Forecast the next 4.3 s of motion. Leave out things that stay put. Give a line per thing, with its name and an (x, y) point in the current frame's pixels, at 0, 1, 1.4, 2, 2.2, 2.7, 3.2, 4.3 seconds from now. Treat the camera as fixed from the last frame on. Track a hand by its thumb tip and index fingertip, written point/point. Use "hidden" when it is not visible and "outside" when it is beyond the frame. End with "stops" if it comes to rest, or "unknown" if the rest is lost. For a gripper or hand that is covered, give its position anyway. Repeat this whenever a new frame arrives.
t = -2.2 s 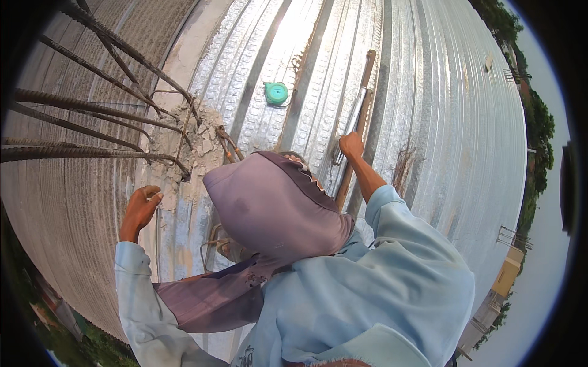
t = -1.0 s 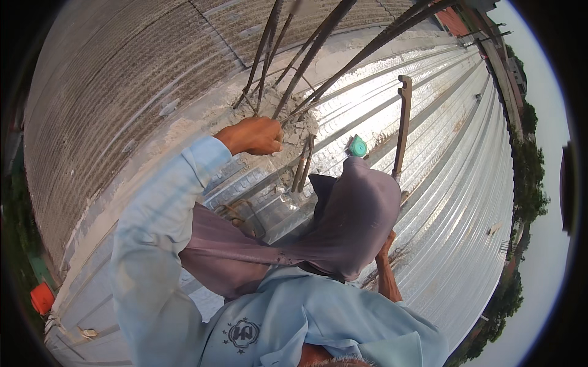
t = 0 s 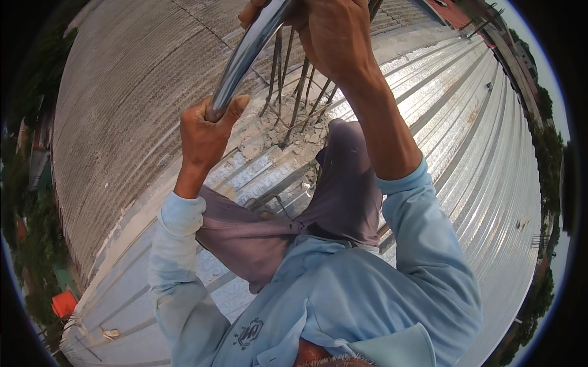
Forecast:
rebar bender with chrome pipe handle: (262, 32) (225, 164) (236, 150) (254, 133) (259, 130) (263, 127) (269, 121) (265, 115)
left hand: (248, 102)/(228, 119) (174, 223)/(167, 227) (181, 193)/(174, 194) (203, 168)/(192, 167) (206, 165)/(192, 166) (211, 163)/(197, 161) (214, 142)/(204, 148) (177, 113)/(185, 121)
right hand: outside (208, 171)/(208, 173) (227, 148)/(225, 151) (244, 131)/(242, 133) (246, 129)/(244, 134) (250, 124)/(249, 127) (254, 119)/(253, 120) (410, 7)/(407, 4)

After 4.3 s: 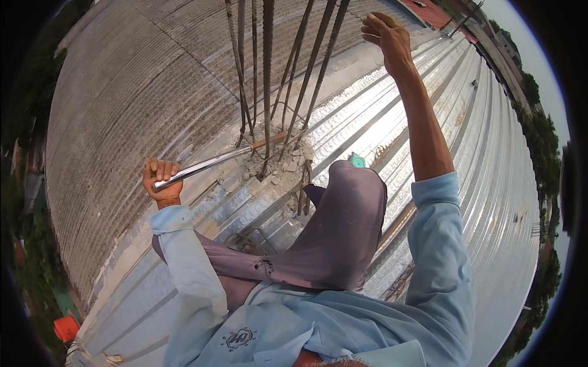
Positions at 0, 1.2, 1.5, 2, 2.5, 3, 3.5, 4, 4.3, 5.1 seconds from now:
rebar bender with chrome pipe handle: (230, 155) (243, 145) (244, 137) (250, 139) (228, 126) (228, 108) (225, 118) (213, 147) (219, 158) (217, 144)
left hand: (145, 161)/(152, 169) (158, 130)/(169, 143) (154, 119)/(168, 130) (148, 141)/(173, 152) (179, 109)/(197, 123) (186, 91)/(202, 109) (183, 95)/(201, 115) (155, 162)/(169, 168) (146, 192)/(159, 196) (156, 161)/(172, 166)
right hand: (372, 18)/(370, 14) (304, 10)/(294, 17) (309, 6)/(298, 15) (319, 9)/(309, 19) (350, 8)/(336, 17) (358, 7)/(343, 16) (360, 4)/(344, 15) unknown

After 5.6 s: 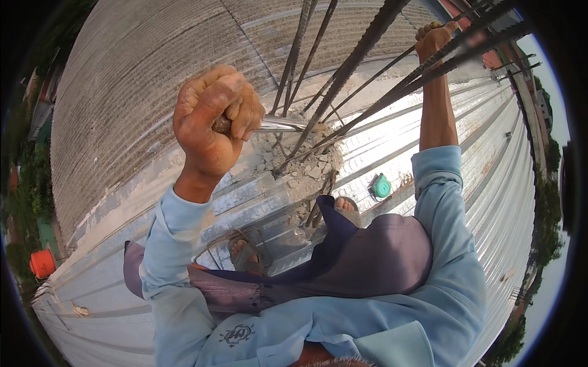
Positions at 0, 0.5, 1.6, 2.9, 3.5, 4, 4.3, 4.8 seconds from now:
rebar bender with chrome pipe handle: (274, 124) (279, 112) (264, 125) (249, 145) (268, 108) (242, 114) (230, 117) (213, 121)
left hand: (226, 79)/(223, 115) (258, 62)/(248, 104) (235, 80)/(246, 103) (154, 169)/(168, 179) (224, 78)/(230, 109) (285, 12)/(289, 50) (281, 34)/(271, 76) (178, 83)/(185, 107)

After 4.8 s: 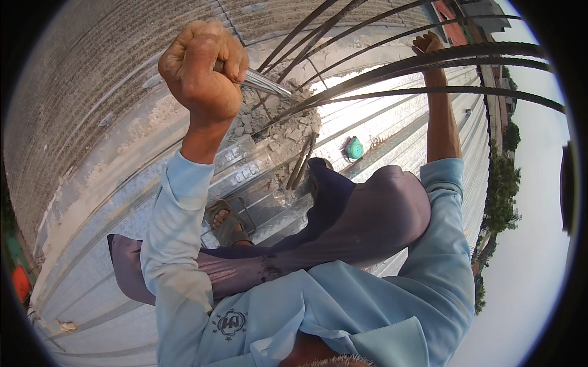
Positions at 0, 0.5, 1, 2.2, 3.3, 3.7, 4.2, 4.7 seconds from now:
rebar bender with chrome pipe handle: (259, 83) (238, 97) (325, 136) (397, 202) (395, 236) (356, 196) (354, 187) (365, 183)
left hand: (213, 26)/(217, 59) (301, 65)/(294, 94) (434, 300)/(412, 289) (432, 218)/(416, 197) (438, 77)/(438, 33) (413, 70)/(411, 69) (435, 62)/(423, 73) (438, 59)/(421, 74)
right hand: (424, 35)/(416, 35) (372, 149)/(371, 157) (355, 134)/(335, 154) (401, 284)/(408, 252) (389, 299)/(395, 299) (364, 252)/(366, 252) (367, 241)/(370, 243) (381, 236)/(387, 238)

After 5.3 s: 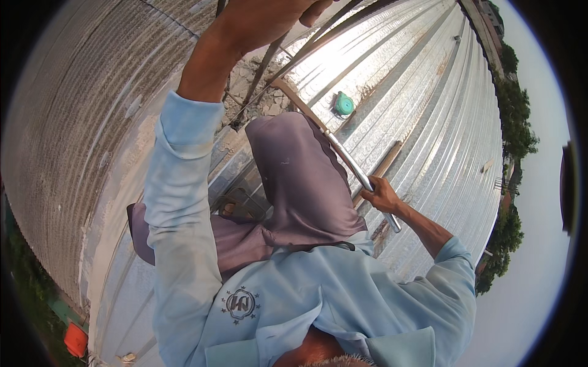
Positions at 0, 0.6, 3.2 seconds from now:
rebar bender with chrome pipe handle: (337, 147) (347, 156) (318, 136)
right hand: (364, 193)/(371, 191) (369, 183)/(373, 201) (346, 167)/(346, 171)

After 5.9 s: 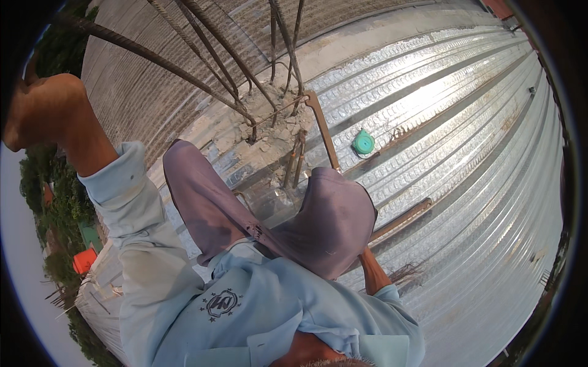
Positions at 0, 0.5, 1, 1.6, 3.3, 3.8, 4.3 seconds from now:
rebar bender with chrome pipe handle: (337, 171) (355, 162) (336, 142) (328, 151) (334, 166) stops
rusty hooked rebar bender: (386, 228) (386, 228) (386, 228) (386, 228) (374, 238) (360, 266) (234, 261)
right hand: (353, 218)/(346, 217) (358, 218)/(354, 218) (352, 219)/(351, 220) (339, 208)/(341, 210) (364, 245)/(374, 245) (373, 252)/(366, 261) (203, 291)/(215, 304)

